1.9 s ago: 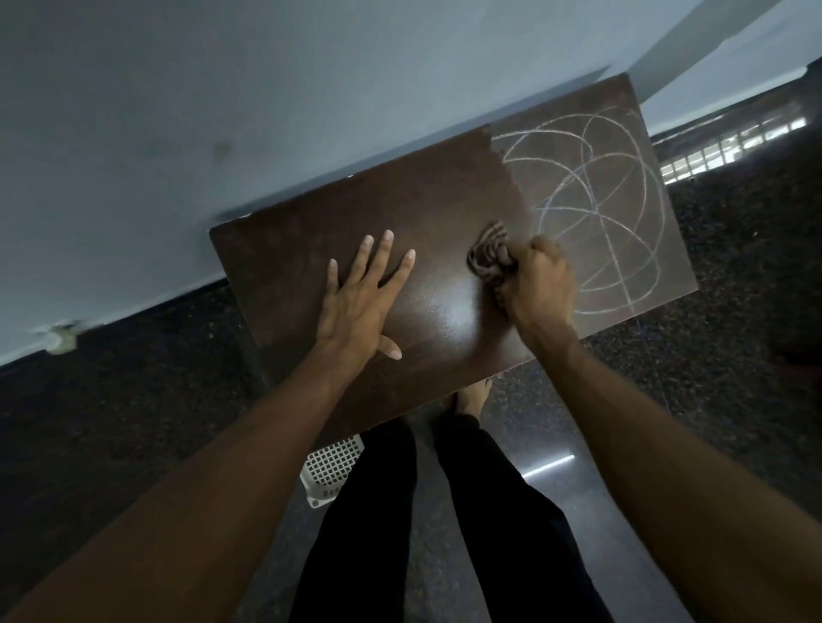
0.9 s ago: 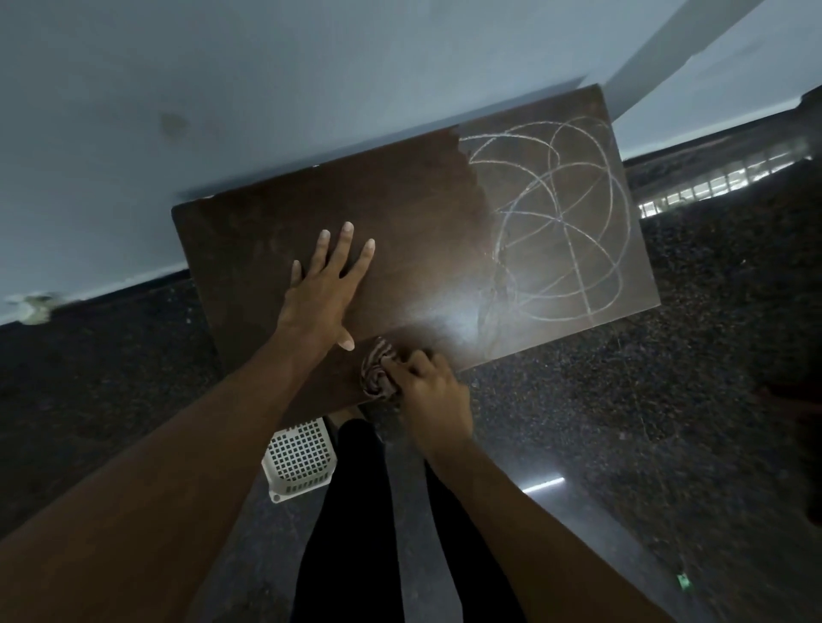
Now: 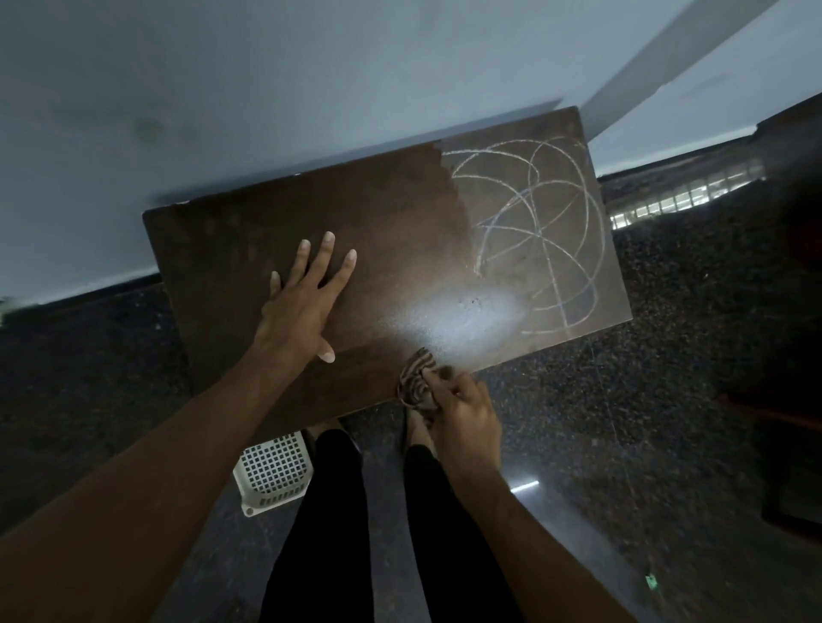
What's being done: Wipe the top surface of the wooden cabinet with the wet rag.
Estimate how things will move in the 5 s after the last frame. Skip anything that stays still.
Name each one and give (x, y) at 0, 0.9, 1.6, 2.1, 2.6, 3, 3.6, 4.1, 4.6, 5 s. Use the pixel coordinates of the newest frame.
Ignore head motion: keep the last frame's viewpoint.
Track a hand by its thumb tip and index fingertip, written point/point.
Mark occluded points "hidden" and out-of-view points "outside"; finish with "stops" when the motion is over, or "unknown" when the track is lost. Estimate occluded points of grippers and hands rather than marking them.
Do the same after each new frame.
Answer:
striped brown rag: (417, 382) (429, 311) (419, 308) (438, 190) (460, 226) (394, 179) (460, 142) (489, 168) (437, 180) (567, 118)
left hand: (328, 363)/(348, 249) (329, 357)/(346, 245) (337, 359)/(348, 243) (371, 310)/(359, 196) (364, 316)/(359, 195) (365, 318)/(359, 195) stops
right hand: (427, 431)/(425, 382) (443, 345)/(443, 312) (438, 357)/(430, 303) (450, 201)/(449, 183) (472, 257)/(470, 218) (411, 203)/(406, 173) (476, 153)/(469, 137) (512, 177)/(503, 166) (455, 191)/(447, 171) (600, 121)/(593, 115)

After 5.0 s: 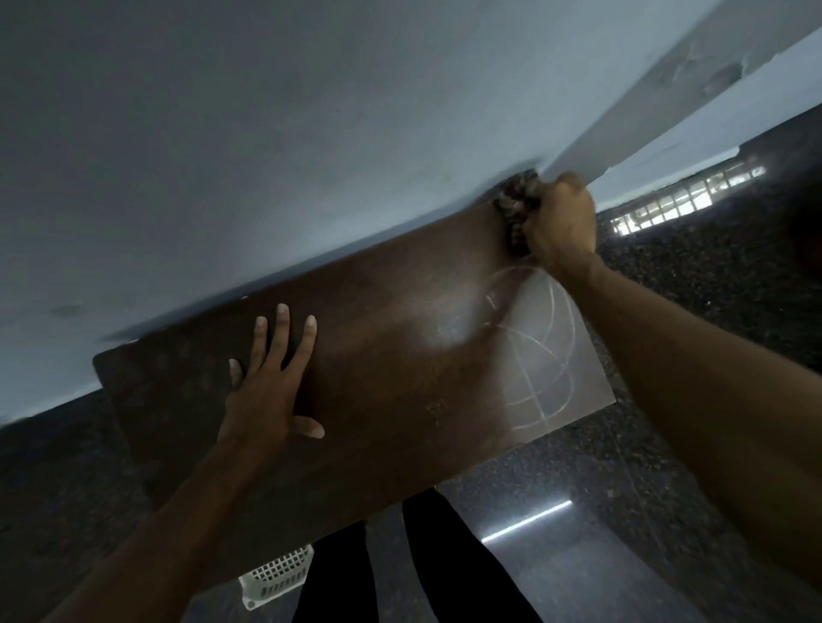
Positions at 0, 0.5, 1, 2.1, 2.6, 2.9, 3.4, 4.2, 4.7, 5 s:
striped brown rag: (516, 204) (406, 300) (453, 238) (270, 321) (239, 415) (164, 354) (248, 475) (388, 418) (510, 266) (444, 356)
left hand: (329, 443)/(303, 317) (327, 442)/(303, 315) (328, 436)/(304, 316) (186, 473)/(130, 397) (161, 504)/(127, 376) (133, 485)/(110, 359) (193, 425)/(196, 347) (331, 448)/(330, 330) (320, 431)/(352, 323) (319, 433)/(352, 322)
right hand: (549, 207)/(544, 198) (422, 332)/(417, 302) (478, 245)/(468, 234) (291, 333)/(288, 320) (264, 443)/(246, 405) (177, 374)/(176, 345) (264, 508)/(245, 462) (402, 468)/(398, 412) (532, 278)/(530, 264) (460, 385)/(459, 355)

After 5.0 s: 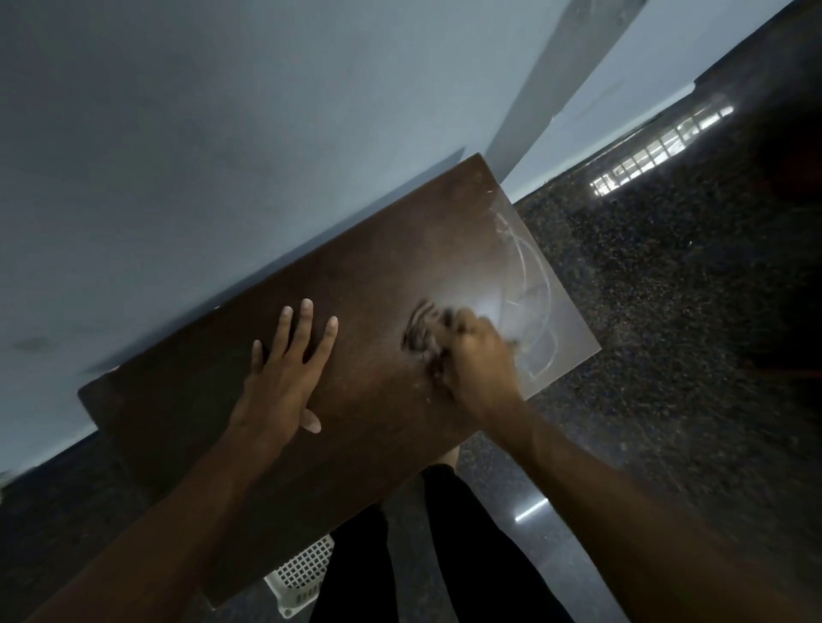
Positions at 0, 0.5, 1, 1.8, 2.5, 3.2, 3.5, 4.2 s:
striped brown rag: (423, 333) (485, 207) (537, 300) (479, 189) (541, 290) (572, 356) (458, 407) (488, 324)
left hand: (313, 428)/(326, 314) (311, 431)/(322, 314) (314, 433)/(319, 315) (314, 431)/(322, 315) (320, 443)/(331, 313) (322, 440)/(326, 319) (319, 441)/(323, 320) (318, 434)/(324, 315)
right hand: (443, 358)/(437, 329) (513, 212)/(506, 201) (563, 317)/(558, 304) (506, 199)/(499, 183) (568, 304)/(561, 305) (595, 375)/(594, 376) (472, 446)/(465, 407) (507, 348)/(503, 328)

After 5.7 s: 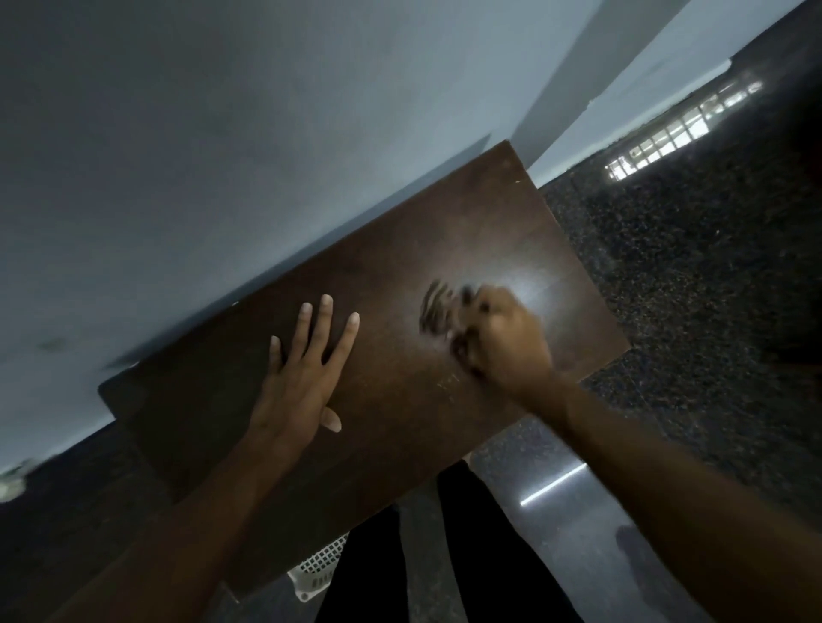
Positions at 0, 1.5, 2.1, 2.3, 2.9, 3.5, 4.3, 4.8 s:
striped brown rag: (442, 313) (263, 458) (116, 441) (197, 542) (428, 260) (441, 378) (580, 341) (419, 457)
left hand: (335, 426)/(347, 311) (139, 447)/(112, 405) (80, 450)/(73, 402) (120, 434)/(113, 393) (245, 448)/(218, 392) (348, 422)/(305, 342) (370, 432)/(337, 330) (373, 426)/(310, 358)
right hand: (459, 331)/(459, 302) (288, 481)/(259, 450) (132, 459)/(124, 439) (226, 565)/(204, 536) (450, 264)/(444, 252) (469, 408)/(449, 374) (614, 361)/(605, 344) (443, 483)/(421, 447)

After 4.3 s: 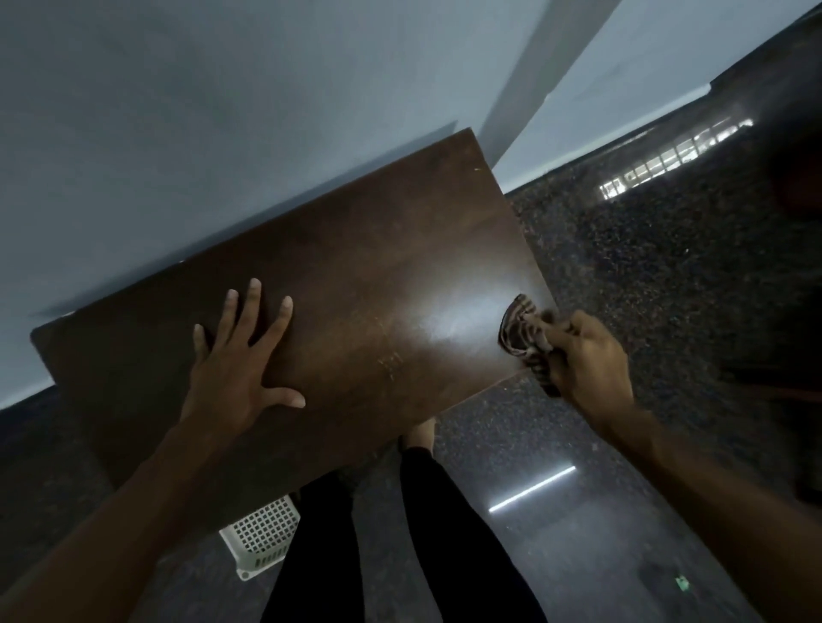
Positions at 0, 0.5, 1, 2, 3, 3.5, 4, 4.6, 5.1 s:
striped brown rag: (524, 331) (350, 429) (499, 362) (466, 376) (481, 155) (543, 275) (483, 173) (371, 176) (134, 283)
left hand: (307, 402)/(282, 297) (308, 396)/(252, 322) (302, 412)/(251, 337) (250, 469)/(213, 426) (315, 411)/(233, 329) (315, 405)/(230, 329) (315, 412)/(220, 327) (313, 407)/(211, 328) (212, 447)/(143, 406)
right hand: (553, 353)/(547, 336) (370, 456)/(354, 420) (519, 383)/(502, 384) (487, 403)/(486, 384) (478, 122)/(502, 133) (544, 258)/(542, 277) (503, 178)/(503, 167) (393, 185)/(384, 160) (153, 286)/(144, 263)

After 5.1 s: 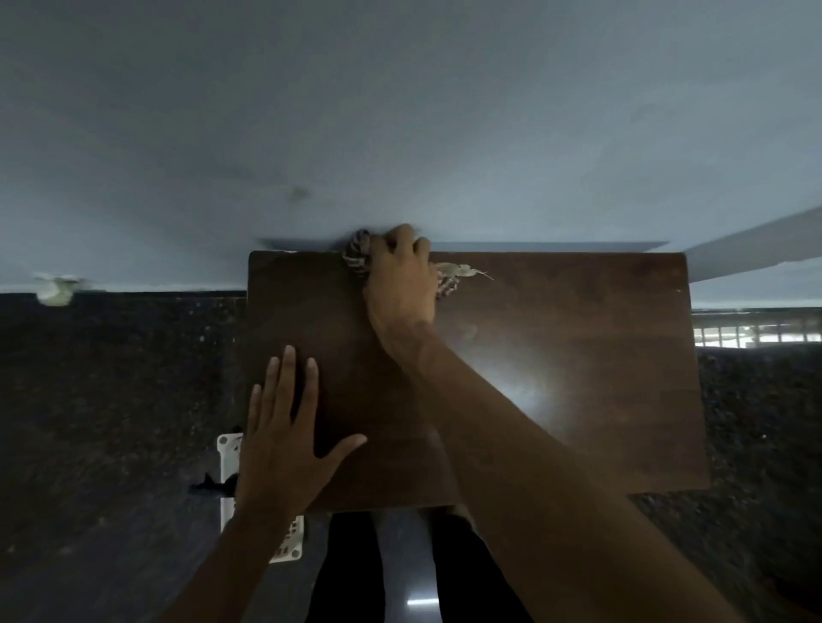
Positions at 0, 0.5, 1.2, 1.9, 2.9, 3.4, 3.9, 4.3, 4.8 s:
striped brown rag: (363, 253) (503, 265) (261, 263) (233, 495) (323, 458) (525, 429) (298, 480) (558, 458) (674, 451)
left hand: (362, 430)/(309, 360) (322, 440)/(281, 372) (246, 439)/(244, 395) (256, 339)/(258, 277) (305, 426)/(271, 296) (306, 435)/(279, 297) (321, 374)/(284, 297) (379, 431)/(338, 380) (382, 429)/(343, 378)
right hand: (380, 263)/(377, 240) (525, 294)/(518, 268) (287, 280)/(270, 244) (255, 505)/(231, 481) (334, 486)/(325, 443) (542, 453)/(539, 435) (267, 520)/(261, 507) (579, 505)/(573, 459) (695, 486)/(688, 451)

